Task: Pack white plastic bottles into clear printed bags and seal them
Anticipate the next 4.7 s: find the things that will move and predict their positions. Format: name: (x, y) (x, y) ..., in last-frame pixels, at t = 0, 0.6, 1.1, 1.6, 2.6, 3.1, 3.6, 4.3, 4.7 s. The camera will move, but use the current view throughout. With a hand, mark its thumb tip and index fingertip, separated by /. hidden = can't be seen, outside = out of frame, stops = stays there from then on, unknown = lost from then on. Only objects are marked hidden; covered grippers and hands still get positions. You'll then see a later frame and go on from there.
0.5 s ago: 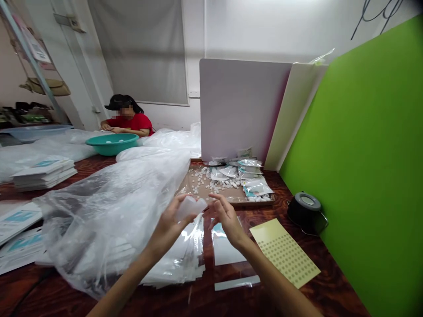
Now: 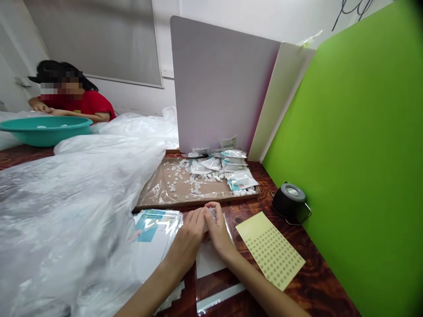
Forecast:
pair of white plastic bottles: (208, 216) (207, 214) (197, 227) (189, 222) (186, 220) (192, 224) (198, 229) stops
left hand: (201, 228)/(212, 212) (219, 209)/(216, 203) (203, 228)/(203, 219) (196, 219)/(196, 220) (195, 216)/(194, 216) (197, 223)/(199, 220) (199, 233)/(198, 229) (196, 236)/(198, 232) (199, 239)/(198, 232)
right hand: (206, 210)/(207, 210) (216, 209)/(210, 210) (213, 198)/(208, 198) (188, 188)/(189, 185) (200, 199)/(202, 204) (201, 212)/(201, 215) (208, 218)/(207, 224) (179, 190)/(182, 189) (170, 198)/(173, 195)

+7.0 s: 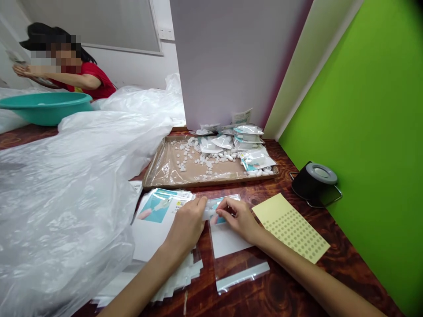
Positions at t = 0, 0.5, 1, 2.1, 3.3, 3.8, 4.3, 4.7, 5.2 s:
pair of white plastic bottles: (209, 210) (207, 208) (207, 208) (207, 208) (207, 211) (214, 217) (208, 219) (205, 216) (204, 218)
white bottle cap: hidden hidden hidden (218, 205) (217, 208) (215, 215) (213, 223) (215, 215) (211, 217)
left hand: (192, 220)/(206, 211) (211, 209)/(207, 207) (210, 210)/(207, 207) (213, 211)/(211, 205) (200, 215)/(207, 211) (210, 223)/(211, 213) (205, 228)/(208, 221) (199, 218)/(205, 214) (210, 220)/(209, 221)
right hand: (216, 210)/(218, 217) (249, 167)/(250, 168) (239, 173)/(238, 169) (220, 208)/(216, 204) (213, 211)/(215, 219) unknown

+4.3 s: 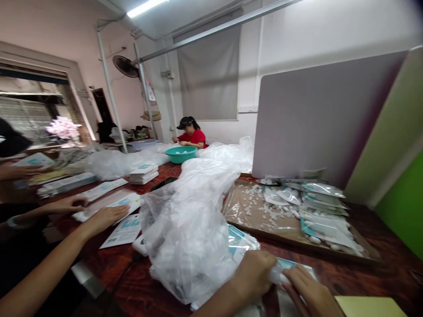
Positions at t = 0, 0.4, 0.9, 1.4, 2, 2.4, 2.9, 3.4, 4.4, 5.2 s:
pair of white plastic bottles: (276, 274) (272, 267) (273, 268) (274, 278) (275, 268) (280, 266) (279, 269) (278, 273) (273, 256) (280, 261)
white bottle cap: (284, 278) (284, 272) (283, 270) (285, 282) (288, 272) (289, 275) (291, 278) (292, 276) (281, 259) (289, 270)
left hand: (272, 282)/(275, 276) (267, 267)/(272, 266) (280, 274)/(278, 275) (285, 293)/(278, 290) (263, 266)/(276, 268) (268, 261)/(277, 263) (273, 269)/(279, 275) (265, 266)/(278, 269) (275, 267)/(278, 259) (274, 267)/(285, 258)
right hand: (285, 285)/(282, 286) (280, 269)/(283, 282) (284, 271)/(280, 270) (288, 287)/(283, 282) (284, 274)/(293, 298) (290, 263)/(290, 293) (287, 282)/(288, 280) (287, 278)/(298, 306) (304, 233)/(304, 227) (310, 230)/(310, 224)

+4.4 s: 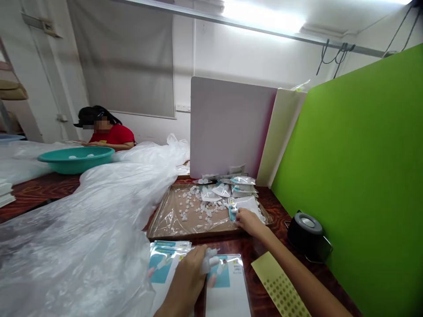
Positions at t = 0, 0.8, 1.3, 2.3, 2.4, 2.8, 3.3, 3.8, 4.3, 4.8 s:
pair of white plastic bottles: (207, 262) (213, 263) (209, 262) (217, 270) (219, 271) (222, 275) stops
white bottle cap: (214, 261) (221, 267) (217, 266) (226, 279) (227, 280) (229, 285) (229, 282) (226, 279) (228, 285) (228, 283)
white bottle cap: hidden hidden (244, 240) (234, 263) (236, 263) (234, 267) (234, 267) (232, 265) stops
left hand: (209, 273)/(211, 262) (208, 273)/(217, 258) (210, 268)/(215, 252) (211, 265)/(220, 256) (211, 265)/(220, 260) (216, 266)/(222, 266) (219, 269)/(224, 266) (216, 268)/(221, 265) (219, 269)/(222, 266) (208, 277)/(221, 269)
right hand: (233, 224)/(233, 219) (237, 220)/(237, 215) (239, 241)/(236, 235) (234, 266)/(233, 257) (234, 266)/(233, 262) (236, 259)/(238, 282) (233, 269)/(232, 272) (229, 274)/(234, 277) stops

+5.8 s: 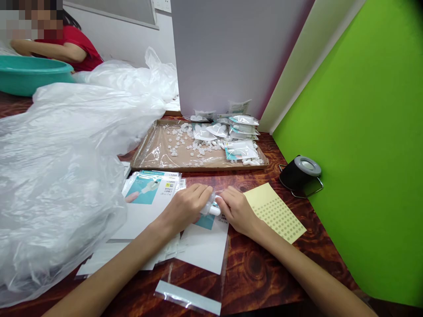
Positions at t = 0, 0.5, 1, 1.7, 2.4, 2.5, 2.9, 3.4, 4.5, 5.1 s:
pair of white plastic bottles: (208, 204) (204, 199) (208, 204) (198, 192) (227, 209) (230, 210) (228, 210) (225, 212) stops
clear printed bag: (200, 250) (200, 250) (200, 250) (225, 219) stops
white bottle cap: (215, 211) (212, 204) (214, 212) (190, 180) (201, 213) (207, 213) hidden hidden hidden hidden
white bottle cap: (217, 198) (217, 194) (217, 201) (203, 175) (211, 192) (215, 193) hidden hidden hidden hidden
left hand: (195, 202)/(209, 198) (192, 204)/(208, 192) (197, 204)/(210, 200) (217, 190)/(212, 188) (212, 195)/(210, 185) (223, 193)/(218, 185) (221, 185)/(212, 201) (218, 189)/(210, 206) stops
right hand: (217, 196)/(224, 209) (215, 197)/(219, 204) (215, 202)/(221, 211) (215, 224)/(217, 195) (236, 209)/(233, 198) (241, 211)/(238, 198) (244, 203)/(237, 204) (257, 201)/(257, 205) stops

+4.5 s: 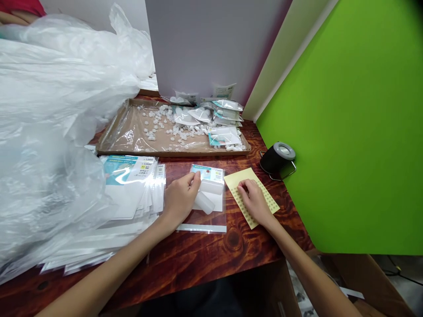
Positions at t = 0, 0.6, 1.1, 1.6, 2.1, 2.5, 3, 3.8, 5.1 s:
pair of white plastic bottles: (206, 195) (206, 196) (206, 196) (205, 192) (204, 192) (204, 192) (204, 192) (217, 209) (242, 269)
clear printed bag: (205, 200) (205, 200) (205, 200) (205, 200) (205, 200) (205, 200) (205, 200) (205, 200) (213, 221)
left hand: (199, 174)/(192, 192) (199, 175)/(193, 192) (199, 175)/(192, 192) (198, 171)/(196, 187) (199, 176)/(197, 187) (199, 176)/(197, 186) (198, 175)/(196, 187) (208, 183)/(203, 201) (220, 251)/(229, 235)
right hand: (240, 187)/(238, 192) (238, 187)/(237, 191) (240, 186)/(241, 192) (224, 204)/(222, 208) (216, 205)/(213, 210) (215, 204)/(213, 208) (214, 206)/(213, 210) (209, 234)/(230, 185) (235, 275)/(249, 257)

